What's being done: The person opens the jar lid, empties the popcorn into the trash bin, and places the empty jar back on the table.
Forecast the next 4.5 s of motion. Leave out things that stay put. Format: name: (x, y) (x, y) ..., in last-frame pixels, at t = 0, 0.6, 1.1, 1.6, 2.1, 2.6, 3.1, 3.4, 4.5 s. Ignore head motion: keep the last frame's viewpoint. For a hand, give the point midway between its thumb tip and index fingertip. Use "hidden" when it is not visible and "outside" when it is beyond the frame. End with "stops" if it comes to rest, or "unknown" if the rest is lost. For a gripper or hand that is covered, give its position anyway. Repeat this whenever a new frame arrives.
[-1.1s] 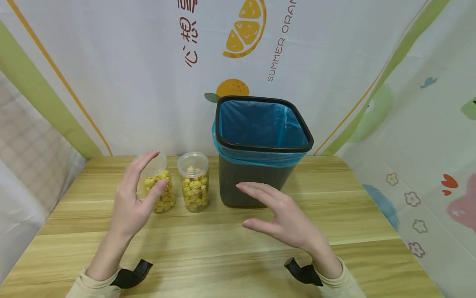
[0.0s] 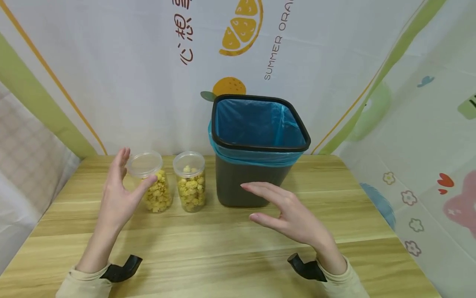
clear plastic jar: (152, 186) (152, 185) (152, 185) (151, 185) (145, 182) (142, 181) (159, 187) (175, 194) (210, 217)
clear round jar lid: (144, 164) (144, 164) (144, 164) (144, 164) (140, 157) (141, 151) (169, 159) (189, 169) (235, 201)
yellow popcorn: (156, 193) (155, 190) (155, 189) (154, 190) (147, 185) (143, 184) (158, 192) (172, 200) (211, 220)
left hand: (135, 161) (140, 168) (146, 174) (146, 176) (141, 172) (140, 170) (164, 178) (177, 187) (213, 213)

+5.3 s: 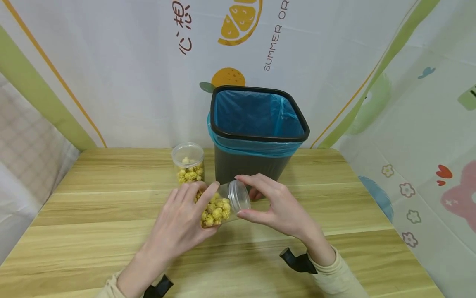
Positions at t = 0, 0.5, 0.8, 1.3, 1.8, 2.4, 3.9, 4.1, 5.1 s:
clear round jar lid: (239, 196) (242, 195) (245, 194) (249, 194) stops
yellow popcorn: (213, 210) (215, 209) (217, 208) (220, 206) stops
left hand: (214, 207) (216, 206) (218, 204) (222, 201) stops
right hand: (234, 198) (235, 196) (238, 194) (241, 192) (242, 197) (243, 186) (241, 188) (241, 191) (243, 187)

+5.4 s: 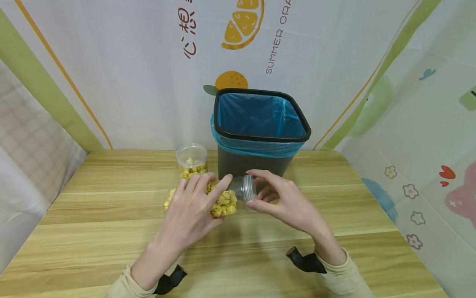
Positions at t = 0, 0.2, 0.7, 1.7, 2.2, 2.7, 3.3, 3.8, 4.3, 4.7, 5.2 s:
clear round jar lid: (250, 191) (251, 192) (253, 195) (262, 190) (268, 198) (275, 200) (285, 207) (288, 213) (291, 213) stops
right hand: (244, 188) (244, 192) (246, 197) (258, 191) (264, 197) (271, 199) (278, 207) (281, 211) (284, 215) (286, 216) (286, 220)

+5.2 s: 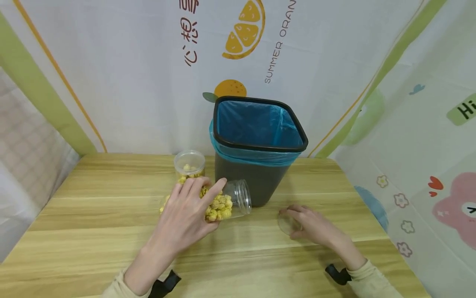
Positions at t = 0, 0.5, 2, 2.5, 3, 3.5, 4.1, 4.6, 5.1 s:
clear plastic jar: (206, 203) (203, 203) (199, 198) (201, 195) (203, 189) (201, 182) (198, 165) (197, 153) (200, 130)
yellow popcorn: (217, 207) (215, 207) (211, 202) (212, 199) (214, 192) (211, 185) (206, 168) (204, 156) (206, 134)
left hand: (217, 202) (215, 202) (212, 197) (212, 193) (214, 187) (211, 179) (207, 163) (205, 149) (207, 128)
right hand: (282, 226) (281, 224) (305, 162) (310, 151) (309, 140) (302, 135) (298, 135) (296, 139) (297, 139)

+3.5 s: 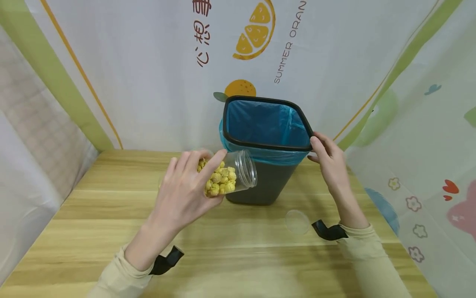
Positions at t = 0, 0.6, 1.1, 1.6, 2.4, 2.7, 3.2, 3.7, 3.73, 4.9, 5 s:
clear plastic jar: (210, 177) (207, 161) (206, 150) (210, 128) (212, 100) (214, 95) (219, 91) (227, 92) (228, 92) (238, 95) (239, 93)
yellow popcorn: (219, 180) (215, 164) (213, 153) (216, 132) (224, 105) (227, 102) (236, 101) (244, 103) (245, 103) (256, 110) (256, 110)
left hand: (220, 174) (216, 159) (214, 146) (217, 126) (226, 97) (227, 93) (232, 93) (240, 96) (240, 96) (256, 94) (257, 95)

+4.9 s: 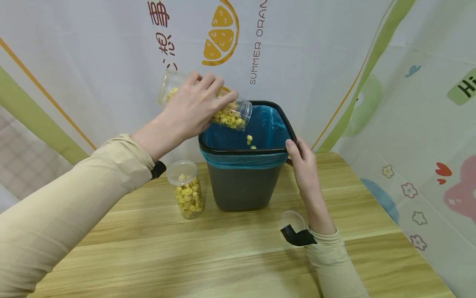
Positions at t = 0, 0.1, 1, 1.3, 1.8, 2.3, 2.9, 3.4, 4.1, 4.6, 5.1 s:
clear plastic jar: (205, 102) (206, 100) (210, 100) (212, 103) (213, 101) (214, 99) (220, 97) (227, 94) (231, 95) (229, 94) (234, 94)
yellow popcorn: (226, 116) (226, 116) (235, 119) (234, 120) (235, 121) (234, 121) (229, 128) (231, 133) hidden hidden hidden
left hand: (223, 100) (225, 100) (227, 100) (230, 102) (232, 100) (227, 101) (230, 111) (233, 110) stops

